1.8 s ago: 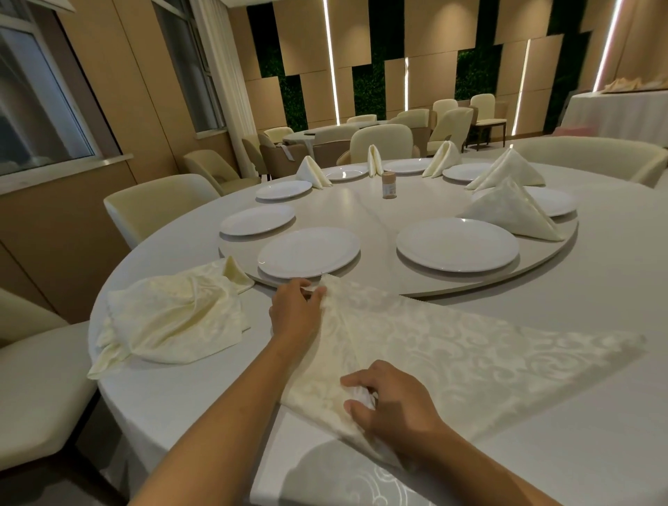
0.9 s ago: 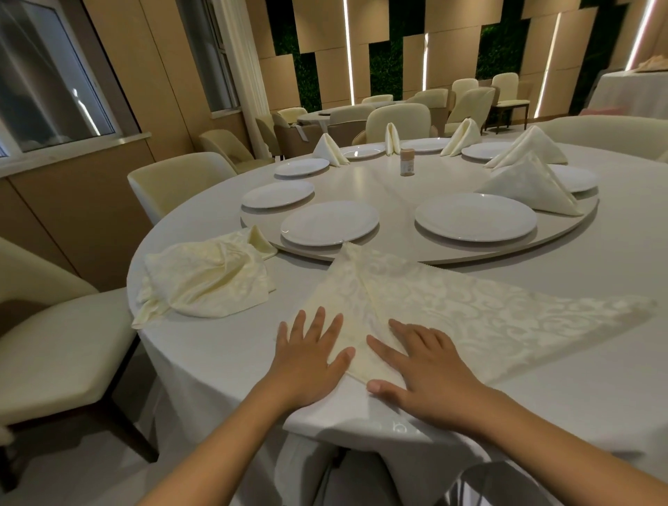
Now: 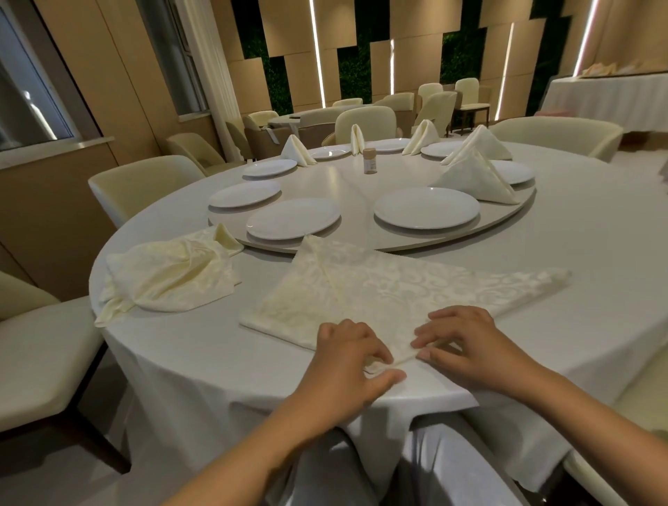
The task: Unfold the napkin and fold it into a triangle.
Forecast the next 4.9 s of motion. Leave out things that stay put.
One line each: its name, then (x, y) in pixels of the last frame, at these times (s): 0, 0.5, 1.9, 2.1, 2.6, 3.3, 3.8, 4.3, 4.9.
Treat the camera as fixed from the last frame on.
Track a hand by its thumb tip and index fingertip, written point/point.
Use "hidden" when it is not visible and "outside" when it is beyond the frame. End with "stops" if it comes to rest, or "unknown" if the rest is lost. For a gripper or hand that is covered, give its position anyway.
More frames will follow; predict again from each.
cream cloth napkin: (371, 292) (376, 298) (349, 311) (332, 312) (333, 320) (327, 321) (323, 318) (327, 325) (310, 319)
left hand: (404, 363)/(395, 355) (393, 353)/(389, 361) (344, 317)/(340, 334) (331, 323)/(325, 331) (331, 330)/(339, 296) (341, 334)/(341, 299) (341, 335)/(337, 302) (314, 317)/(322, 300) (269, 416)/(280, 379)
right hand: (415, 354)/(408, 345) (424, 347)/(424, 351) (400, 267)/(396, 261) (377, 262)/(367, 254) (346, 264)/(351, 242) (350, 257)/(349, 249) (382, 323)/(377, 293) (367, 335)/(351, 310) (329, 357)/(328, 364)

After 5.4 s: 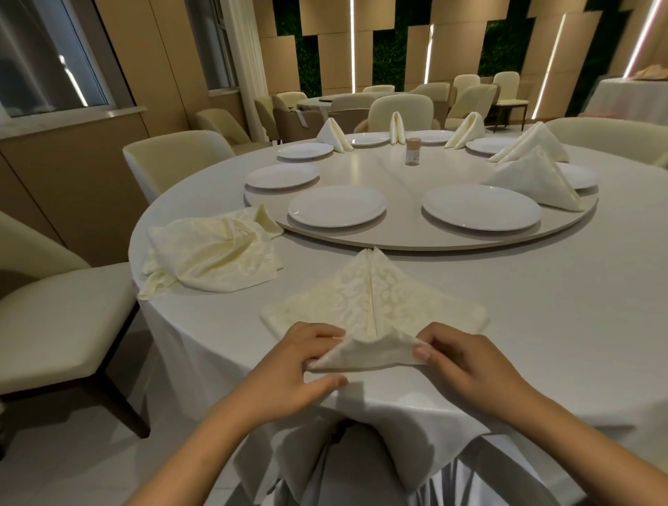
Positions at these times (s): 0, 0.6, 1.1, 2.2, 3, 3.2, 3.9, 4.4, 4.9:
cream cloth napkin: (374, 313) (397, 328) (394, 349) (393, 357) (400, 357) (406, 360) (406, 356) (394, 359) (397, 352)
left hand: (345, 373)/(352, 363) (369, 302)/(368, 314) (363, 300)/(364, 306) (334, 314)/(325, 285) (384, 281)/(397, 264) (393, 283)/(399, 263) (393, 284)/(397, 262) (392, 285)/(390, 260) (394, 281)/(393, 257)
right hand: (421, 349)/(418, 357) (434, 274)/(439, 295) (415, 276)/(427, 288) (381, 275)/(364, 262) (406, 334)/(377, 309) (414, 351)/(381, 327) (445, 383)/(402, 362) (417, 295)/(414, 269) (450, 305)/(456, 294)

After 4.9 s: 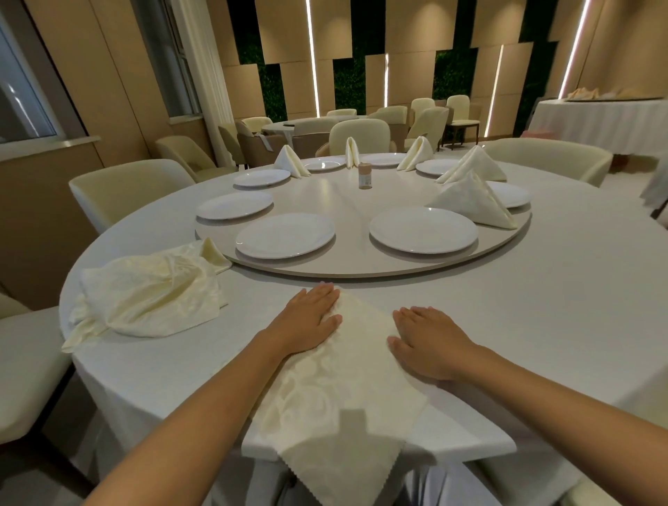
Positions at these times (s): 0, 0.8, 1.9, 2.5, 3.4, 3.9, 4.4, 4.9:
cream cloth napkin: (344, 386) (338, 349) (336, 372) (338, 369) (338, 370) (349, 366) (345, 370) (341, 371)
left hand: (339, 312)/(339, 286) (277, 322)/(273, 324) (285, 367)/(295, 368) (393, 371)/(385, 324) (388, 369)/(379, 321) (365, 333)/(357, 302) (319, 348)/(308, 315) (316, 336)/(293, 309)
right hand: (391, 334)/(400, 320) (391, 302)/(396, 302) (409, 344)/(403, 331) (418, 323)/(414, 313) (393, 334)/(392, 304) (400, 322)/(399, 293) (328, 354)/(315, 327) (347, 318)/(335, 295)

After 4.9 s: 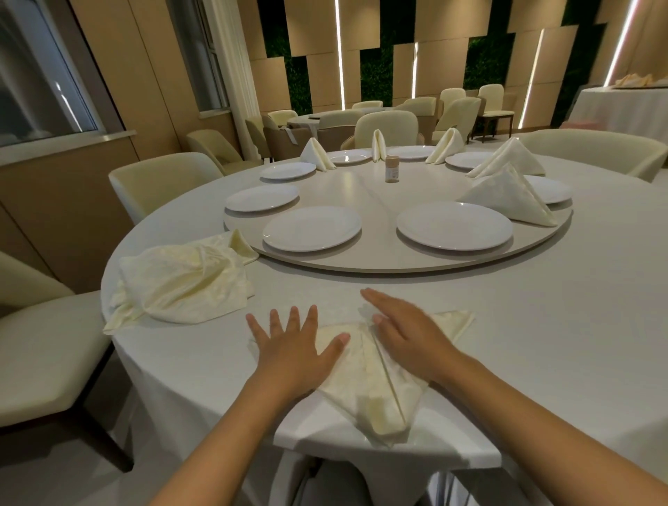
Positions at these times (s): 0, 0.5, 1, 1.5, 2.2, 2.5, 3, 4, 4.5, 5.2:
cream cloth napkin: (365, 365) (366, 338) (363, 308) (352, 356) (376, 374) (380, 374) (379, 368) (324, 340) stops
left hand: (341, 330)/(318, 301) (346, 305)/(334, 301) (340, 314)/(332, 305) (374, 423)/(391, 365) (357, 389)/(367, 385) (389, 393)/(384, 391) (406, 412)/(398, 409) (297, 332)/(286, 334) (289, 341)/(282, 305) (347, 342)/(343, 309)
right hand: (374, 313)/(361, 289) (378, 298)/(387, 293) (381, 317)/(386, 307) (383, 409)/(386, 393) (384, 325)/(362, 308) (387, 323)/(370, 304) (387, 323)/(370, 304) (385, 324)/(394, 336) (382, 316)/(395, 329) (362, 325)/(352, 301)

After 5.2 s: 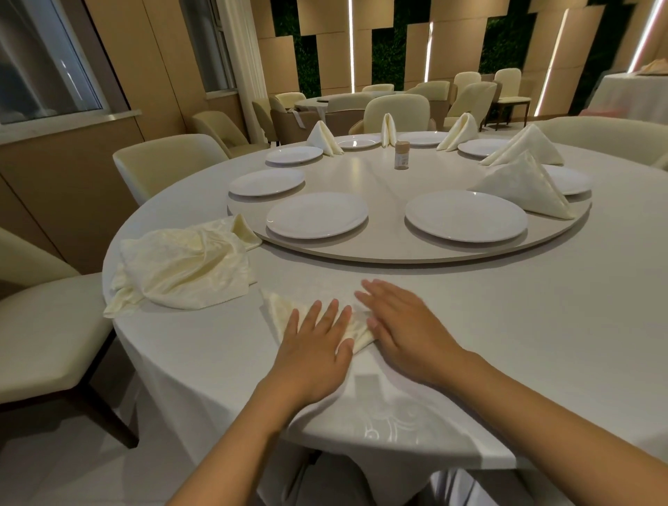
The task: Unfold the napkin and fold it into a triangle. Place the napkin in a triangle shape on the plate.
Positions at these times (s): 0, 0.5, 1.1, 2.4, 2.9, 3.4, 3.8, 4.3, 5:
cream cloth napkin: (324, 329) (299, 324) (270, 329) (364, 318) (355, 333) (411, 321) (449, 176) (418, 159) (404, 164)
left hand: (350, 334)/(347, 301) (290, 311)/(292, 285) (308, 354)/(321, 344) (366, 327)/(361, 292) (319, 331)/(320, 305) (349, 299)/(344, 300) (383, 201)/(384, 204) (385, 187)/(392, 187) (367, 187)/(379, 186)
right hand: (367, 318)/(357, 293) (357, 336)/(350, 304) (352, 345)/(339, 311) (383, 319)/(375, 293) (385, 316)/(387, 304) (407, 326)/(420, 325) (425, 241)/(440, 239) (396, 215)/(407, 214) (381, 216)/(402, 203)

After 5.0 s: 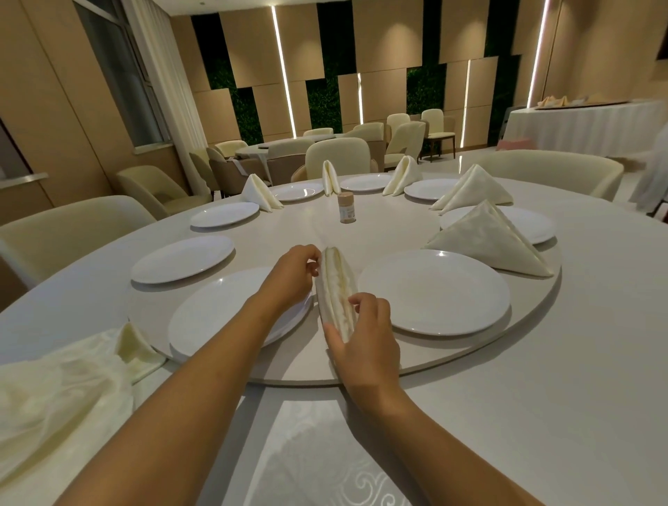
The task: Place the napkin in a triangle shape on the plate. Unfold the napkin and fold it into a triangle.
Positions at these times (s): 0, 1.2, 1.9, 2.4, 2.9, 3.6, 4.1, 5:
cream cloth napkin: (336, 295) (497, 249) stops
cream cloth napkin: (57, 407) (57, 407) (57, 407) (57, 407) (57, 407) (57, 407) (43, 416) (285, 505)
round lazy Susan turntable: (348, 254) (348, 260) (345, 261) (341, 264) (338, 266) (342, 272) (344, 287) (344, 287)
left hand: (305, 265)/(320, 261) (311, 386)/(294, 341) (283, 374)/(274, 326) (282, 390)/(271, 343) (295, 391)/(298, 348) (291, 396)/(290, 358) (105, 474)/(108, 446) outside
right hand: (326, 314)/(352, 289) (374, 387)/(378, 348) (384, 381)/(378, 361) (353, 400)/(342, 383) (337, 402)/(331, 355) (361, 395)/(366, 350) (328, 437)/(313, 407) (279, 380)/(293, 456)

